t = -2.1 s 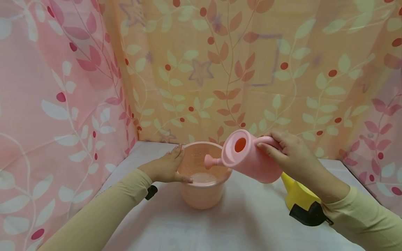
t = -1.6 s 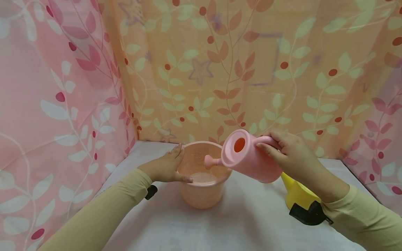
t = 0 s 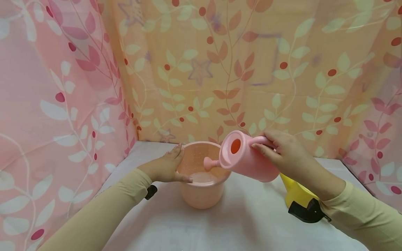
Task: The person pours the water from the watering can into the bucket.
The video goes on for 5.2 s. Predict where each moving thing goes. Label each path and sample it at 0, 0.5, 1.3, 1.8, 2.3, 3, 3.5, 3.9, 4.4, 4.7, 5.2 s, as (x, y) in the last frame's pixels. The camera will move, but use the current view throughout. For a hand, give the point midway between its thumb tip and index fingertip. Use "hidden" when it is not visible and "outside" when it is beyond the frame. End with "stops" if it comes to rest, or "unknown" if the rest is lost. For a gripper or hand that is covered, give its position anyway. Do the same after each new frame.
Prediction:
right hand: (256, 150) (255, 149) (254, 149) (254, 149) (253, 149) (253, 150) (251, 150) (249, 150) (249, 152) (249, 152) (246, 151)

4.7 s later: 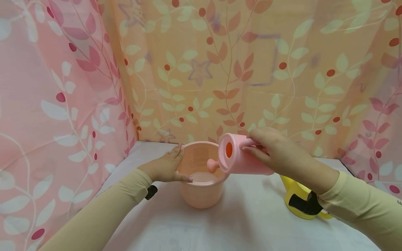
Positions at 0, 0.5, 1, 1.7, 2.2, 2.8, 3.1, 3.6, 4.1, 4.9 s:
right hand: (248, 152) (245, 151) (242, 149) (240, 149) (240, 149) (239, 150) (240, 150) (241, 150) (240, 151) (243, 148)

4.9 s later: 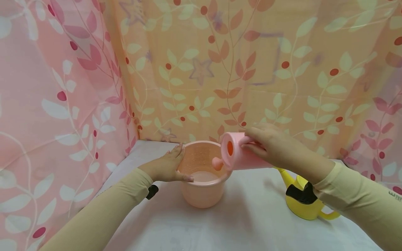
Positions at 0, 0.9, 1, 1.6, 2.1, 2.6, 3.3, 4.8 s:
pink watering can: (247, 151) (254, 148) (255, 148) (257, 146) (259, 146) (259, 150) (262, 154) (272, 160)
right hand: (245, 148) (256, 143) (258, 143) (263, 137) (267, 135) (271, 137) (275, 141) (292, 152)

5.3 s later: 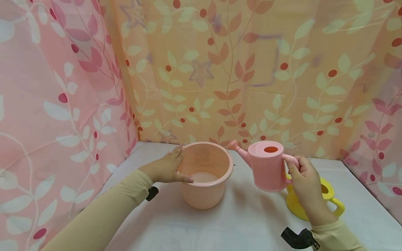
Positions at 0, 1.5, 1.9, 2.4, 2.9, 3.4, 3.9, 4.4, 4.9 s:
pink watering can: (268, 166) (260, 183) (258, 183) (258, 185) stops
right hand: (287, 161) (276, 181) (274, 184) (272, 193) (268, 196) (270, 193) (279, 188) (295, 180) (316, 180)

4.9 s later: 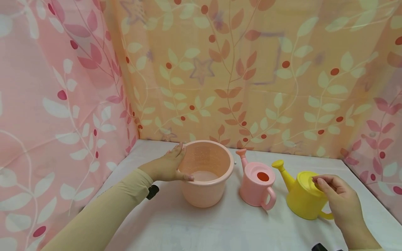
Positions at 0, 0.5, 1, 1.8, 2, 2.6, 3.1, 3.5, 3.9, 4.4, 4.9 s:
yellow watering can: (308, 195) (308, 195) (308, 195) (308, 195) (310, 196) (308, 195) (305, 193) (307, 191) (310, 184) (311, 170) (299, 160)
right hand: (317, 180) (339, 185) (344, 193) (335, 201) (332, 204) (331, 202) (328, 200) (332, 197) (336, 190) (340, 172) (327, 158)

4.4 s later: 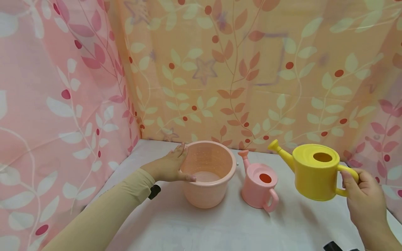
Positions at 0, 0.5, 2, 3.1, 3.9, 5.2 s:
yellow watering can: (316, 172) (303, 162) (262, 157) (256, 159) stops
right hand: (344, 174) (331, 160) (276, 146) (266, 146) (264, 146) (263, 146)

